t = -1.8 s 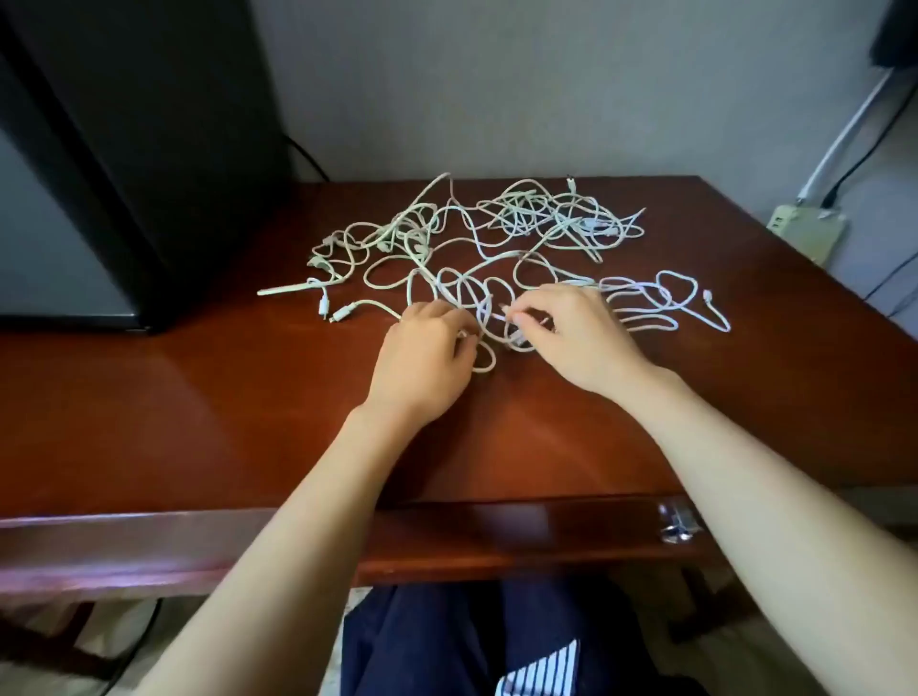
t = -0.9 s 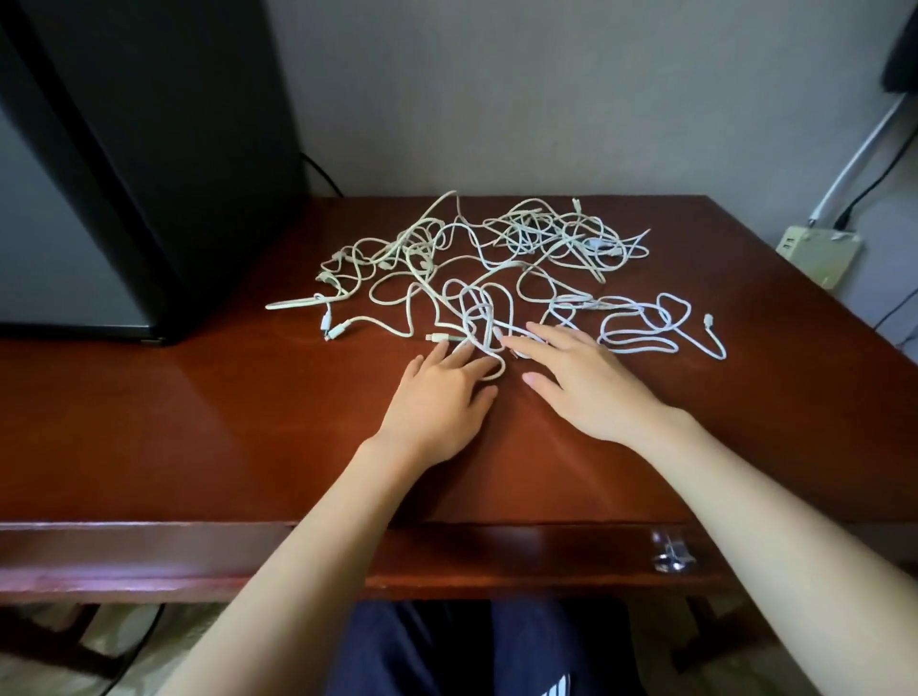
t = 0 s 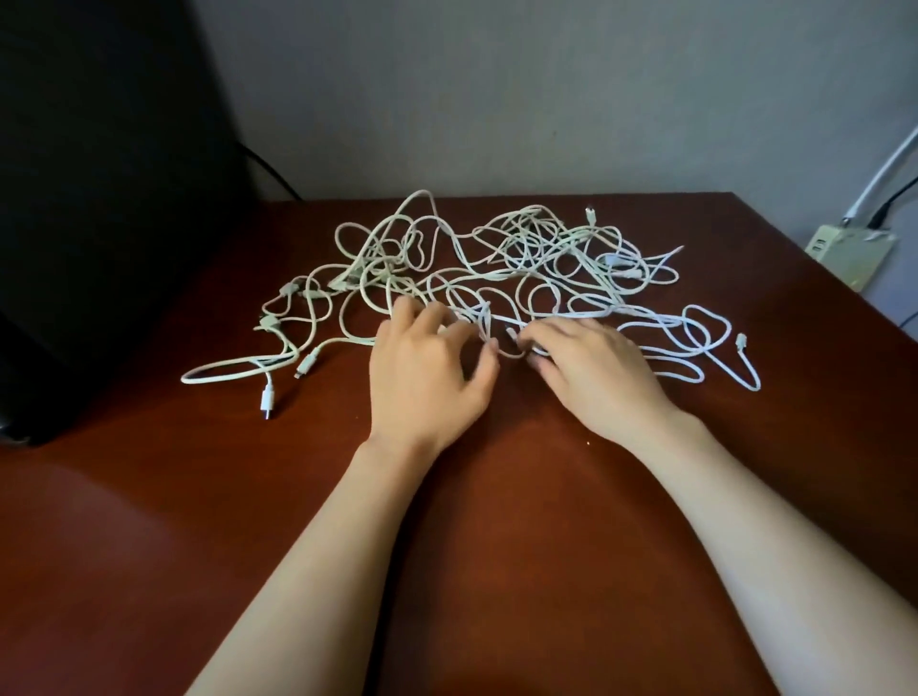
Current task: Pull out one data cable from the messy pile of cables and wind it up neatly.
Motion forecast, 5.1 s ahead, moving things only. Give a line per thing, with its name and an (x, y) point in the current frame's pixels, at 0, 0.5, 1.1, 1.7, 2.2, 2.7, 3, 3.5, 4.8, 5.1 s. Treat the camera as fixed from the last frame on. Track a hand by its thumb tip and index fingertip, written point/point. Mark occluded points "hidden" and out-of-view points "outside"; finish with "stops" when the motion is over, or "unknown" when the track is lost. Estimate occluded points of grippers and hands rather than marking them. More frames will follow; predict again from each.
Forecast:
thick white USB cable: (480, 309) (519, 322) (509, 311) (518, 352) (466, 362) (570, 366) (484, 307) (455, 312) (414, 293) (501, 339)
bluish-white USB-C cable: (653, 330) (690, 322) (623, 313) (596, 310) (593, 309) (624, 339) (612, 356) (612, 356) (590, 330) (597, 344)
left hand: (492, 335)/(472, 348) (525, 366)/(512, 346) (505, 318)/(491, 323) (431, 282)/(463, 304) (284, 266)/(335, 269) (583, 398)/(568, 327) (492, 299)/(519, 341) (446, 264)/(459, 309) (420, 316)/(423, 348) (540, 369)/(492, 336)
right hand: (527, 354)/(517, 338) (556, 324)/(553, 309) (561, 297)/(555, 295) (636, 284)/(627, 276) (534, 370)/(540, 345) (569, 308)/(568, 305) (563, 311)/(562, 278) (500, 367)/(513, 344) (603, 297)/(589, 295) (587, 303)/(575, 301)

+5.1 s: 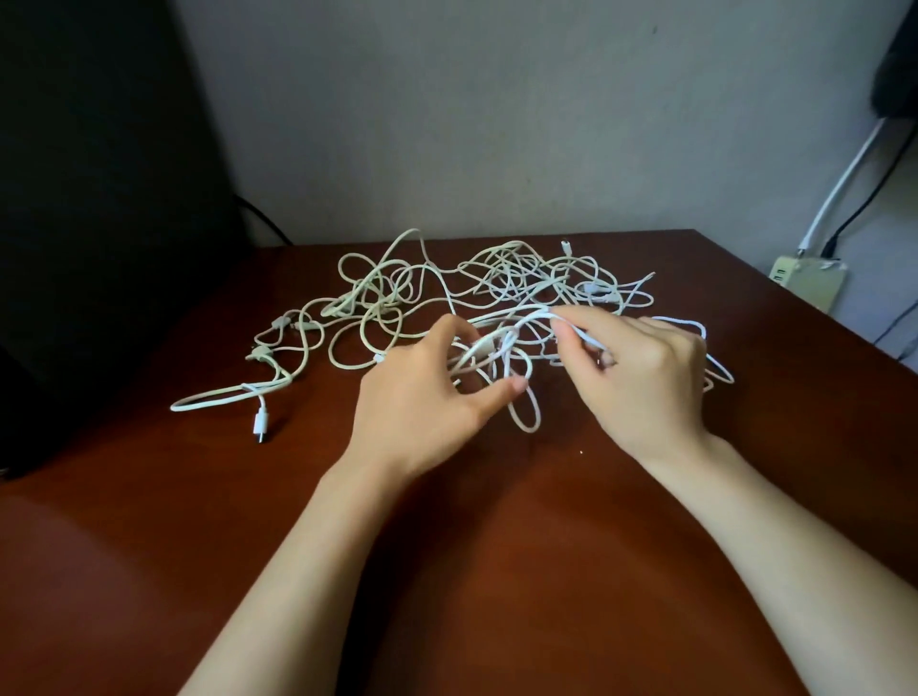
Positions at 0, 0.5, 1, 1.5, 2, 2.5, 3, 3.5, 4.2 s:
thick white USB cable: (491, 347) (474, 324) (336, 339) (412, 353) (429, 362) (389, 315) (453, 359) (476, 357) (511, 367)
bluish-white USB-C cable: (581, 337) (578, 321) (614, 315) (651, 378) (651, 378) (651, 378) (604, 392) (642, 365) (642, 365)
left hand: (529, 376)/(482, 349) (503, 332)/(488, 339) (303, 255)/(354, 284) (365, 249)/(428, 290) (421, 246)/(466, 306) (387, 277)/(424, 315) (453, 337)/(495, 342) (474, 330)/(520, 330) (519, 321)/(542, 361)
right hand: (569, 309)/(558, 310) (611, 300)/(600, 310) (646, 289)/(651, 260) (429, 465)/(423, 387) (423, 448)/(418, 445) (591, 280)/(608, 246) (616, 314)/(641, 298) (550, 304)/(552, 260) (563, 309)/(544, 300)

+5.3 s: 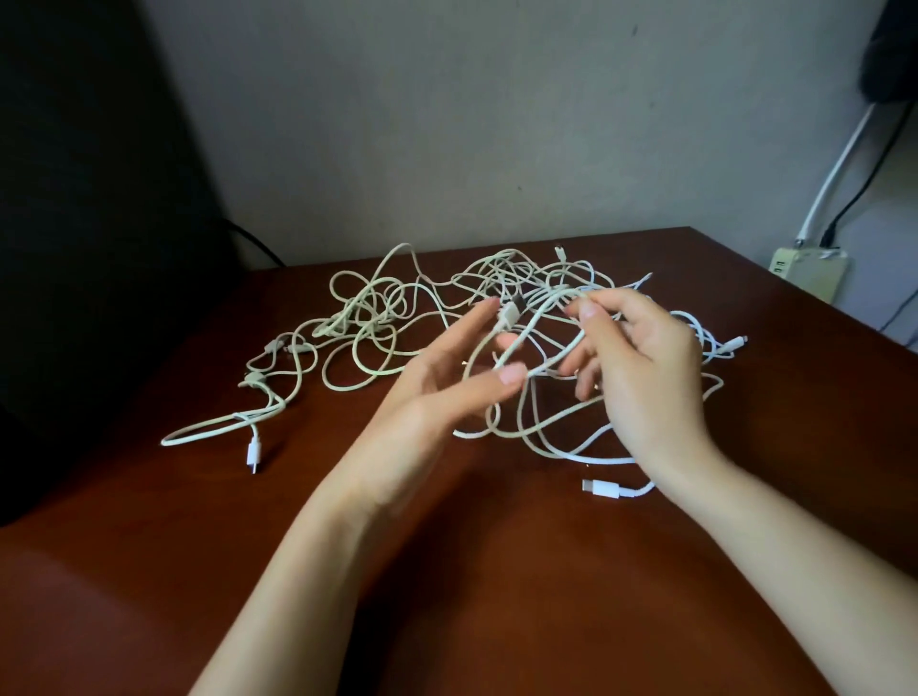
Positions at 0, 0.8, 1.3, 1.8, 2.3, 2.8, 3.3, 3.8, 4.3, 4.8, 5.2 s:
thick white USB cable: (524, 344) (453, 384) (396, 398) (432, 404) (502, 371) (492, 376) (504, 385) (487, 370) (452, 322) (468, 342) (433, 340)
left hand: (531, 394)/(517, 305) (333, 289)/(391, 331) (296, 315)/(304, 349) (455, 315)/(433, 365) (476, 336)/(524, 321) (463, 333)/(514, 325) (551, 441)/(556, 369) (485, 412)/(522, 383) (475, 319)/(503, 288) (512, 342)/(550, 348) (474, 306)/(501, 331)
right hand: (587, 299)/(566, 310) (485, 406)/(482, 365) (487, 450)/(454, 460) (478, 396)/(472, 386) (587, 290)/(566, 301) (541, 334)/(532, 350) (533, 339)/(525, 359) (528, 337)/(517, 357) (530, 328)/(518, 358) (502, 358)/(516, 420) (498, 392)/(497, 395)

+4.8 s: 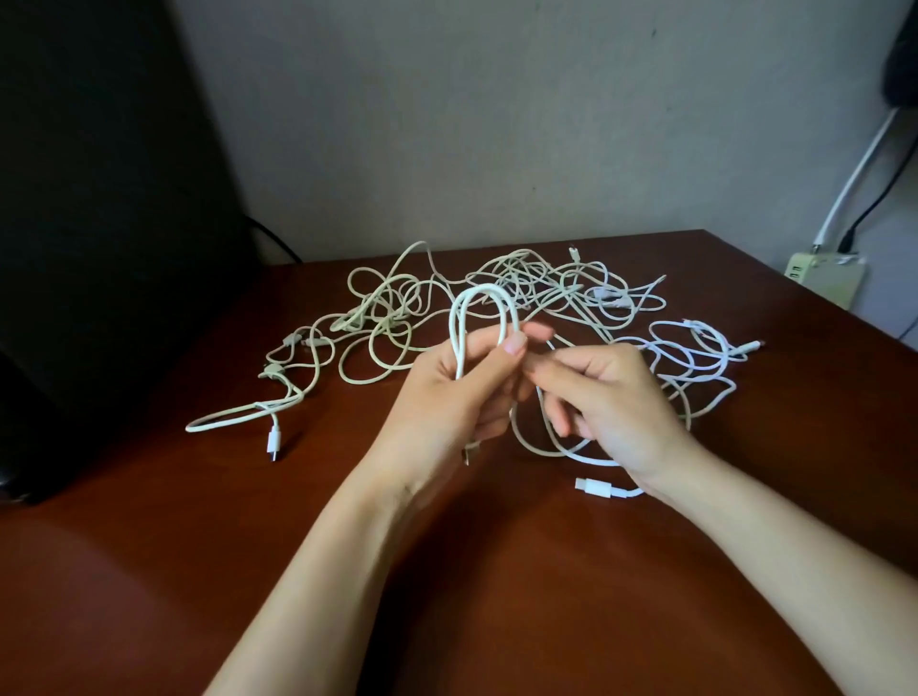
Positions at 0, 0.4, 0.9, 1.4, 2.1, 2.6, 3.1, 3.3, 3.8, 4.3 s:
thick white USB cable: (485, 337) (450, 335) (399, 322) (393, 345) (422, 347) (451, 362) (490, 381) (508, 396) (495, 363) (402, 319)
left hand: (528, 338)/(566, 344) (492, 302)/(517, 326) (390, 275)/(409, 280) (364, 297)/(377, 304) (441, 315)/(456, 329) (471, 324)/(482, 352) (498, 337)/(534, 374) (535, 366)/(565, 402) (509, 344)/(540, 381) (417, 294)/(438, 308)
right hand: (517, 353)/(530, 413) (512, 387)/(510, 391) (547, 344)/(549, 346) (530, 362)/(539, 368) (515, 377)/(521, 384) (520, 359)/(530, 372) (543, 341)/(536, 358) (540, 343)/(537, 363) (553, 339)/(552, 338) (542, 346)/(530, 342)

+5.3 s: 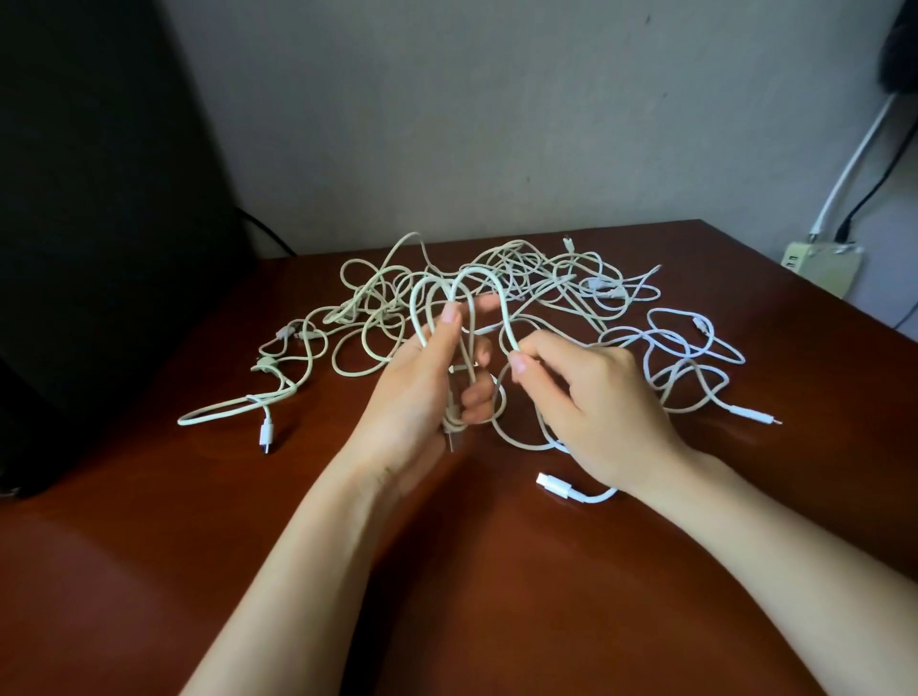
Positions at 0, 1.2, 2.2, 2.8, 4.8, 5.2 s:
thick white USB cable: (459, 337) (369, 324) (382, 349) (449, 367) (490, 384) (508, 371)
left hand: (462, 303)/(512, 303) (381, 278)/(389, 296) (369, 285)/(392, 322) (469, 314)/(481, 368) (549, 418)/(495, 434) (559, 409)/(531, 375)
right hand: (521, 347)/(521, 374) (527, 363)/(513, 335) (512, 358)/(509, 362) (500, 356)/(476, 347) (535, 384)/(455, 329) (553, 378)/(491, 316)

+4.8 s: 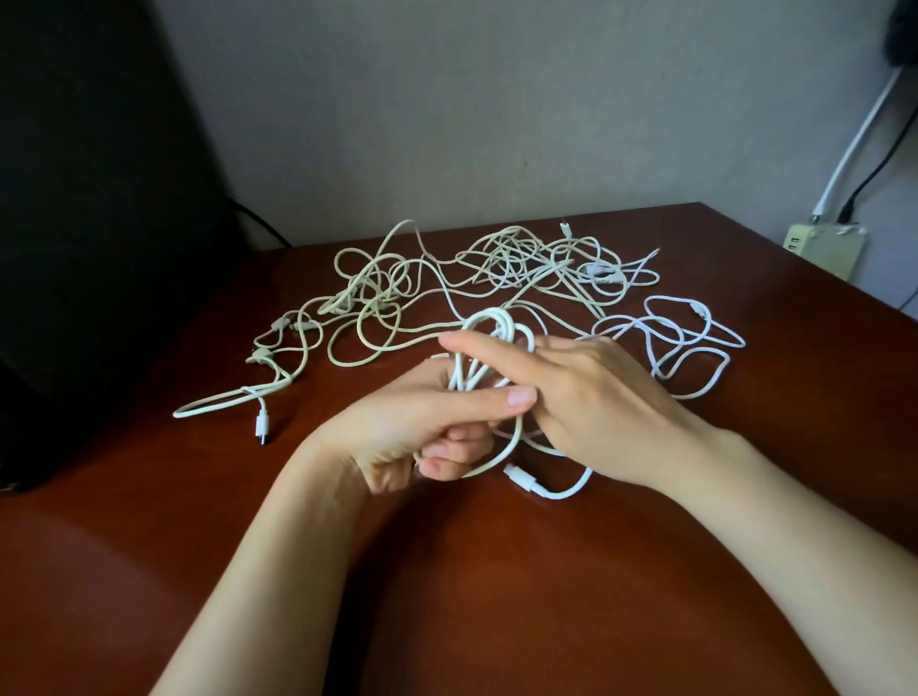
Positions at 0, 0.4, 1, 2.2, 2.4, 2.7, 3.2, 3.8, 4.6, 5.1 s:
thick white USB cable: (485, 370) (504, 357) (490, 354) (517, 401) (528, 411) (506, 363) (437, 333) (408, 318) (424, 329) (439, 334)
left hand: (544, 404)/(490, 420) (555, 395)/(527, 362) (510, 417)/(500, 397) (506, 325)/(566, 458) (535, 355)/(584, 397) (508, 278)/(564, 412) (416, 307)/(431, 352) (386, 279)/(430, 327) (393, 300)/(432, 344) (427, 288)/(450, 333)
right hand: (531, 370)/(449, 316) (549, 364)/(486, 303) (532, 347)/(496, 277) (535, 318)/(517, 315) (529, 336)/(518, 331) (509, 367)/(500, 377) (477, 402)/(489, 412) (537, 343)/(530, 352) (506, 342)/(492, 337) (505, 355)/(505, 373)

